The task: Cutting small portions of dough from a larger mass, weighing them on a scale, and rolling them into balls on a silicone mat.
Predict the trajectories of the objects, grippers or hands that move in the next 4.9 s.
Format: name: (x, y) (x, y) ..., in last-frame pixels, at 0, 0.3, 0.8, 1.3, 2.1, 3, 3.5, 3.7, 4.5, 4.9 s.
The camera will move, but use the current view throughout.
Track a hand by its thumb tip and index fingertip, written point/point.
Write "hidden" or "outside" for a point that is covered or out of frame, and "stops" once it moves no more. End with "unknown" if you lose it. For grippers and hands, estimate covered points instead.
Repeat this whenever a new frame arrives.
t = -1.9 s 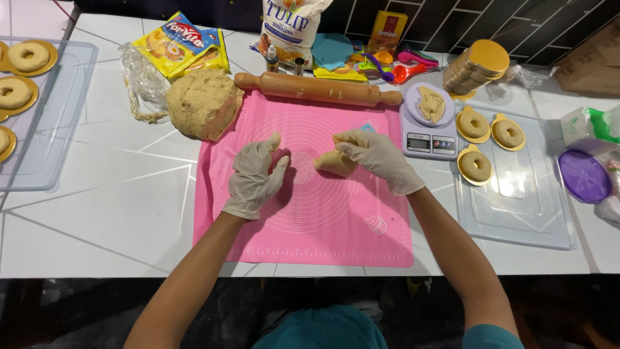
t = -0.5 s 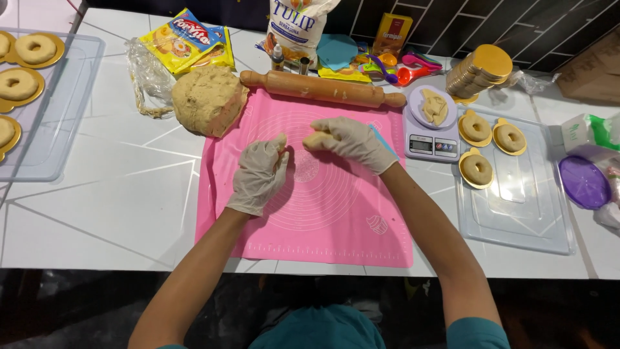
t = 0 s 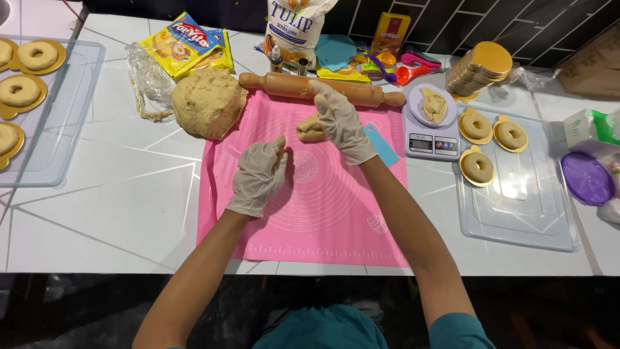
small round dough portion: (433, 105) (433, 102) (433, 99) (423, 103) (369, 117) (303, 150) (336, 148) (338, 146) (338, 150) (325, 167)
left hand: (284, 153)/(285, 138) (284, 153)/(286, 142) (294, 154)/(286, 149) (293, 155)/(287, 143) (290, 156)/(288, 142) (264, 124)/(318, 130) (280, 144)/(292, 114) (260, 142)/(280, 109) (266, 135)/(282, 106) (308, 141)/(311, 117)
right hand: (319, 94)/(314, 82) (396, 81)/(420, 61) (419, 104)/(442, 94) (418, 105)/(418, 96) (395, 98)/(364, 95) (340, 132)/(330, 107) (353, 125)/(327, 133) (351, 125)/(325, 120) (351, 120)/(335, 139) (353, 145)/(341, 142)

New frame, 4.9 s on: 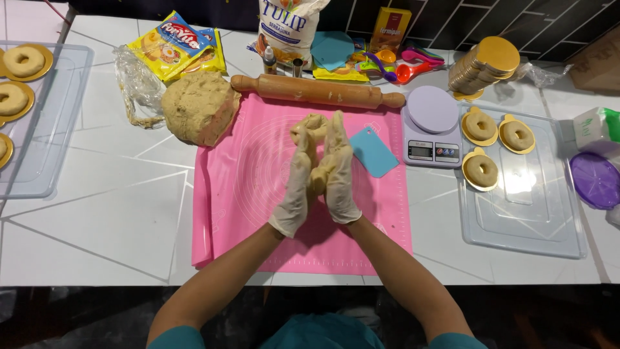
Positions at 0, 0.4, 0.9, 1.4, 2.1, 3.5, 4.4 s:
small round dough portion: (318, 179) (302, 176) (313, 169) (333, 162) (326, 151) (320, 160) (332, 170)
left hand: (299, 153)/(303, 125) (278, 137)/(311, 151) (258, 135)/(313, 118) (285, 149)/(280, 139) (260, 141)/(260, 130) (267, 142)/(269, 127) (273, 144)/(267, 131)
right hand: (348, 153)/(335, 150) (357, 193)/(379, 123) (300, 163)/(323, 121) (365, 128)/(342, 148) (340, 123)/(317, 131) (341, 135)/(330, 161) (355, 133)/(332, 160)

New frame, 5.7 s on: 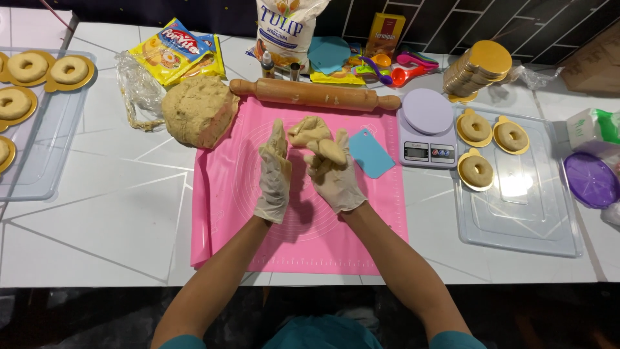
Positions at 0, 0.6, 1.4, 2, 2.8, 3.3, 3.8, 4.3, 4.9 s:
small round dough portion: (331, 152) (331, 173) (327, 167) (323, 160) (301, 175) (304, 164) (313, 161) (342, 155) (320, 145)
left hand: (273, 145)/(273, 125) (270, 145)/(276, 123) (263, 149)/(265, 127) (280, 147)/(288, 129) (278, 141)/(305, 146) (261, 130)/(307, 130) (273, 140)/(301, 135) (250, 141)/(297, 124) (244, 143)/(285, 137)
right hand: (344, 133)/(326, 148) (348, 137)/(325, 171) (338, 131)/(317, 142) (337, 134)/(310, 142) (345, 156)/(360, 125) (314, 151)/(318, 130) (287, 162)/(298, 135) (361, 131)/(339, 136) (336, 132)/(316, 133)

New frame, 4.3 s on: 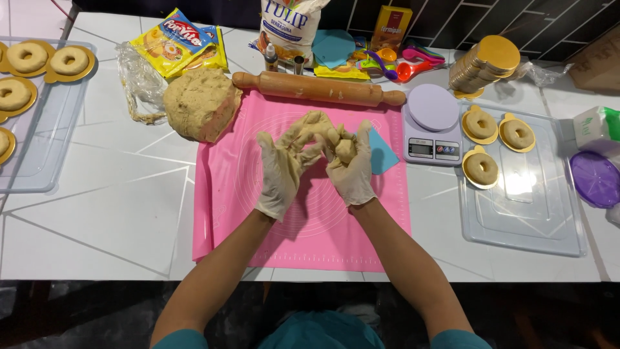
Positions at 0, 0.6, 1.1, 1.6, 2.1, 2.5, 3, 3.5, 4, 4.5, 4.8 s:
small round dough portion: (345, 150) (323, 139) (317, 153) (332, 162) (315, 142) (323, 177) (307, 221) (325, 151) (329, 158) (335, 160) (337, 163)
left hand: (253, 134)/(300, 117) (247, 137)/(287, 130) (247, 137)/(287, 130) (245, 137)/(287, 130) (244, 136)/(282, 130) (245, 136)/(283, 131) (240, 131)/(273, 125) (237, 132)/(272, 123) (241, 132)/(275, 124) stops
right hand: (364, 126)/(343, 130) (339, 126)/(319, 127) (329, 131)/(316, 122) (346, 135)/(321, 156) (327, 134)/(316, 131) (344, 128)/(314, 141) (311, 252)/(272, 210) (331, 124)/(320, 143) (343, 127)/(332, 154) (347, 127)/(326, 145) (357, 127)/(335, 152)

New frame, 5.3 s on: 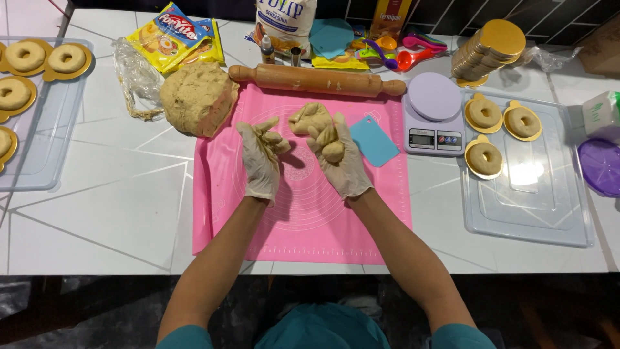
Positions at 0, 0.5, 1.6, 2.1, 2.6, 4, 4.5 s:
small round dough portion: (332, 151) (316, 137) (332, 154) (326, 161) (322, 167) (320, 174) (316, 173)
left hand: (238, 127)/(273, 118) (239, 127)/(274, 118) (242, 126)/(276, 119) (300, 127)/(299, 131) (316, 145)/(312, 135) (306, 139)/(300, 132) (306, 148)/(308, 143)
right hand: (340, 120)/(327, 128) (336, 120)/(324, 123) (342, 122)/(332, 129) (357, 119)/(313, 111) (343, 117)/(302, 120) (337, 130)/(301, 121) (335, 131)/(293, 129)

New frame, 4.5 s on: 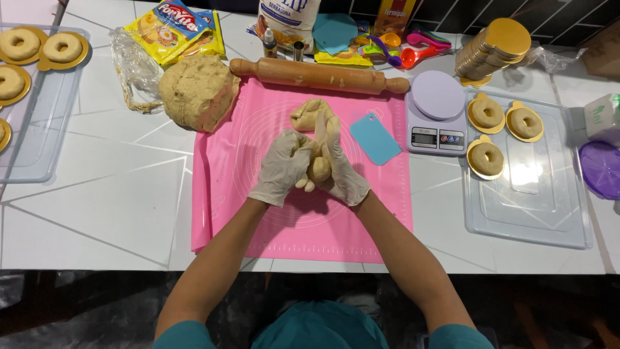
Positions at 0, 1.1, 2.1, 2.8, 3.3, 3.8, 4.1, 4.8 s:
small round dough portion: (319, 170) (320, 180) (317, 177) (318, 171) (317, 172) (323, 166) (326, 162) (332, 155)
left hand: (308, 145)/(310, 140) (285, 117)/(282, 116) (303, 146)/(305, 150) (309, 140)/(307, 139) (315, 146)/(309, 142) (327, 149)/(318, 161) (330, 153)/(324, 161) (325, 162)/(329, 147)
right hand: (339, 128)/(296, 125) (339, 133)/(285, 137) (328, 140)/(282, 149) (307, 132)/(289, 134) (326, 129)/(301, 120) (326, 131)/(311, 123) (332, 130)/(313, 122) (385, 151)/(362, 143)

